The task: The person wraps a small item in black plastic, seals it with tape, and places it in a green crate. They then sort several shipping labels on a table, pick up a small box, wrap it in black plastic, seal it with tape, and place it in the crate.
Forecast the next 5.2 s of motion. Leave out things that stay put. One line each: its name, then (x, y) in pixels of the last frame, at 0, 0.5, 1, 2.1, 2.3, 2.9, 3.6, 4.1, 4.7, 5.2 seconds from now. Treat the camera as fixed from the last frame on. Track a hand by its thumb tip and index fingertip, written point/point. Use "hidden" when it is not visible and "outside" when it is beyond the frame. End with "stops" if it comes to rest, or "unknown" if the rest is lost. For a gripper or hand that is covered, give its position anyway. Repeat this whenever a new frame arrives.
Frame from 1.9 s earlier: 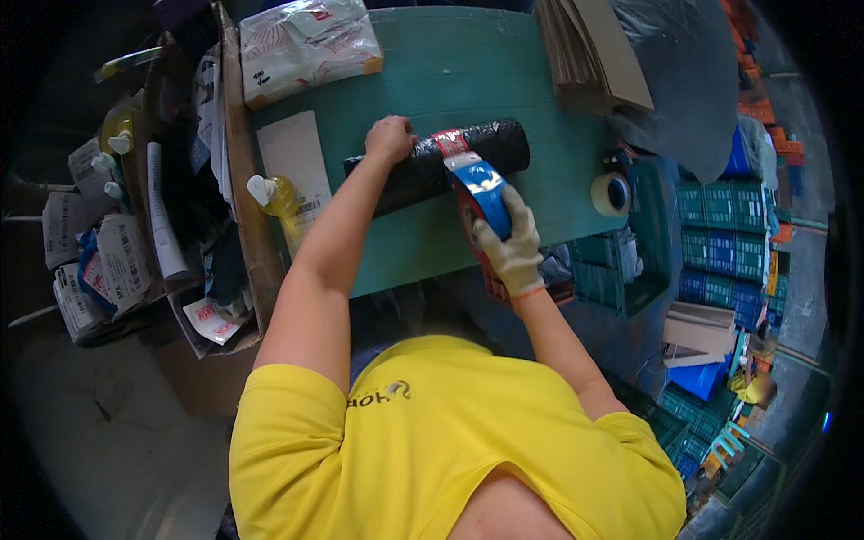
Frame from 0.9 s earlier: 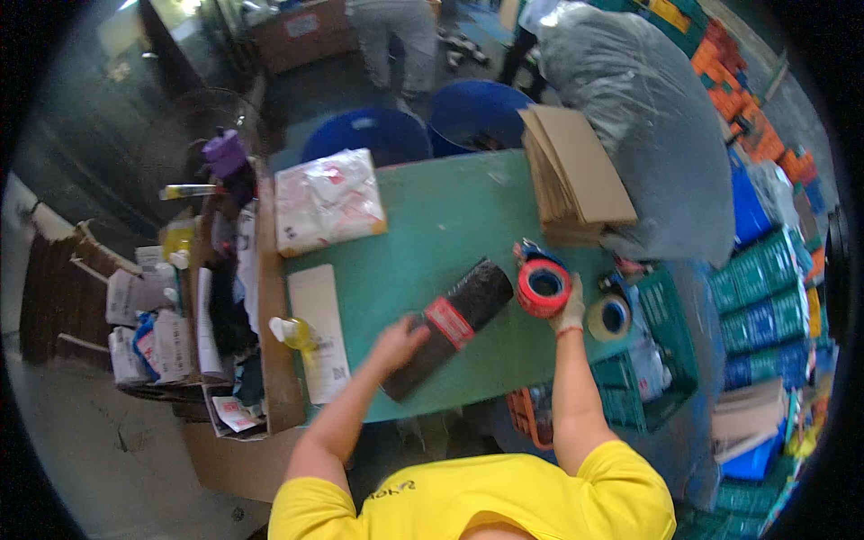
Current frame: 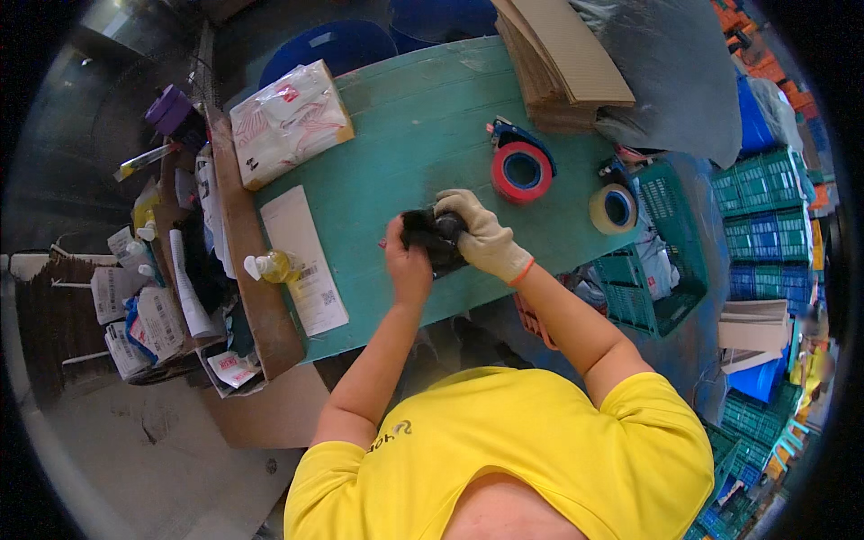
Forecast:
black plastic-wrapped parcel: (435, 239) (446, 237) (450, 239) (422, 218) (423, 234) (425, 217) (450, 255) (454, 251) (474, 257) (475, 242)
blue dispenser with clear tape: (614, 204) (614, 204) (615, 209) (511, 243) (598, 208) (591, 206) (591, 206) (591, 206) (596, 221) (429, 208)
left hand: (418, 233)/(412, 212) (431, 233)/(432, 227) (447, 263)/(454, 239) (383, 207)/(366, 191) (401, 289)/(379, 269) (432, 227)/(403, 199) (443, 259)/(435, 220) (448, 257)/(422, 214) (468, 262)/(418, 215) (462, 234)/(401, 208)
right hand: (446, 232)/(434, 202) (571, 176)/(592, 146) (630, 214)/(629, 199) (522, 217)/(504, 191) (626, 191)/(608, 186) (439, 234)/(439, 211) (457, 245)/(449, 234) (552, 200)/(567, 166) (624, 213)/(617, 191) (397, 195)/(409, 176)

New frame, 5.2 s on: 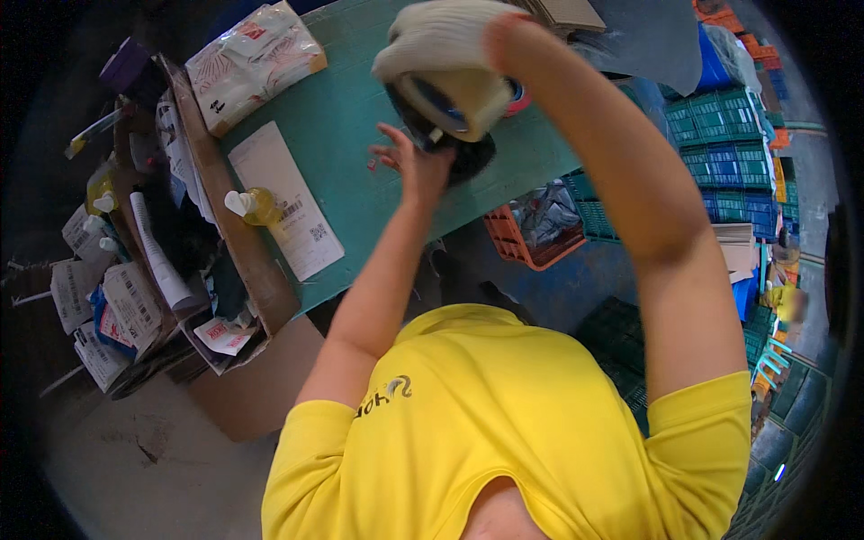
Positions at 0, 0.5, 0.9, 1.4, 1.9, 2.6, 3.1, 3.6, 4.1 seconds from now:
black plastic-wrapped parcel: (466, 155) (408, 128) (413, 135) (446, 172) (435, 173) (362, 145) (457, 149) (394, 132) (399, 151)
blue dispenser with clear tape: (445, 101) (475, 177) (472, 203) (492, 95) (391, 109) (405, 135) (435, 87) (453, 166) (464, 200)
left hand: (452, 149)/(384, 131) (351, 93)/(358, 87) (405, 86)/(384, 89) (463, 201)/(461, 178) (446, 203)/(434, 187) (347, 121)/(358, 140) (459, 176)/(448, 151) (370, 116)/(350, 107) (372, 96)/(362, 96)
right hand: (407, 92)/(411, 80) (478, 215)/(488, 177) (476, 235)/(485, 192) (497, 95)/(479, 61) (333, 98)/(350, 86) (424, 180)/(447, 125) (417, 68)/(390, 46) (468, 206)/(481, 162) (468, 224)/(479, 184)

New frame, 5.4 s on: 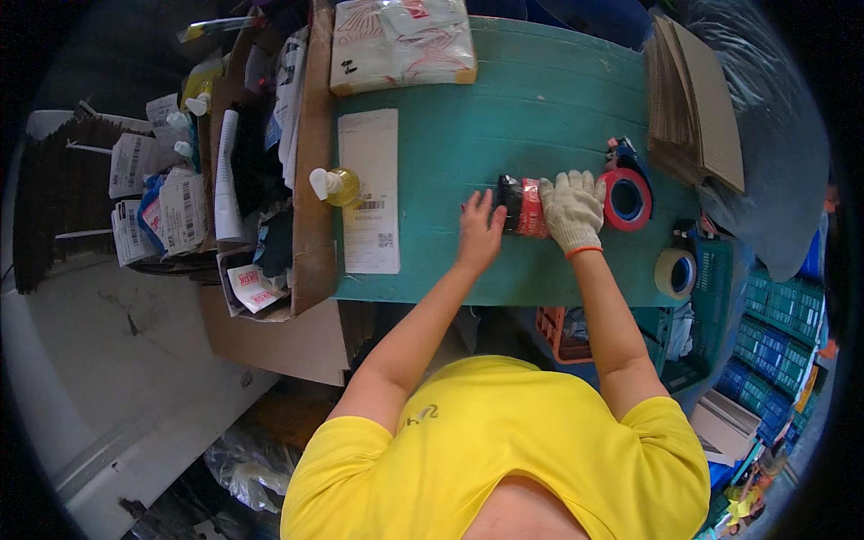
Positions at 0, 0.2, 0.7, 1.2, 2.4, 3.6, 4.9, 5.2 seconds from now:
yellow pump bottle: (337, 186) (337, 186) (395, 143) (368, 142) stops
white shipping label: (370, 192) (370, 192) (371, 189) (404, 227) (599, 315) (657, 438) (623, 431) (621, 437)
white label backing sheet: hidden hidden hidden hidden (581, 291) (733, 323) hidden hidden
green crate of paper scraps: hidden hidden hidden hidden hidden (718, 326) (687, 306) (662, 353)
left hand: (497, 204)/(484, 187) (397, 241)/(387, 223) (394, 255)/(386, 229) (413, 296)/(413, 273) (537, 278)/(535, 282) (728, 324)/(735, 317) (676, 337)/(677, 328) (630, 405)/(634, 397)
right hand: (542, 185)/(561, 173) (407, 193)/(428, 142) (390, 137)/(408, 118) (400, 182)/(428, 141) (559, 344)/(560, 339) (640, 446)/(642, 446) (611, 444)/(610, 444) (608, 453)/(606, 452)

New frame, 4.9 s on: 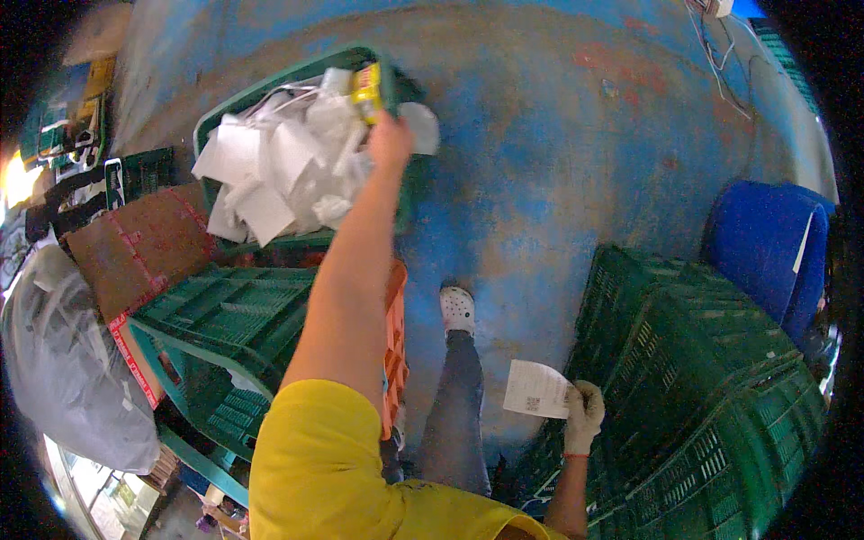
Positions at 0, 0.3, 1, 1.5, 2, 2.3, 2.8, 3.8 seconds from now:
black plastic-wrapped parcel: (236, 504) (236, 504) (236, 504) (236, 504) (236, 504) (236, 504) (236, 504) (242, 483)
white shipping label: (537, 390) (536, 412) (492, 478) (483, 504) (474, 508) (418, 525) outside (250, 485)
green crate of paper scraps: (304, 155) (443, 157) (470, 272) (461, 361) (442, 408) stops
left hand: (404, 119)/(388, 118) (562, 243)/(551, 225) (454, 353)/(457, 342) (431, 408)/(431, 403) (415, 427)/(404, 416) (397, 513)/(391, 490) (299, 539)/(301, 535) (230, 480)/(222, 465)
right hand: (574, 391)/(576, 387) (573, 421)/(577, 414) (520, 491)/(524, 486) (507, 512)/(510, 507) (492, 513)/(497, 508) (428, 526)/(429, 518) outside/(313, 529) (246, 490)/(229, 473)

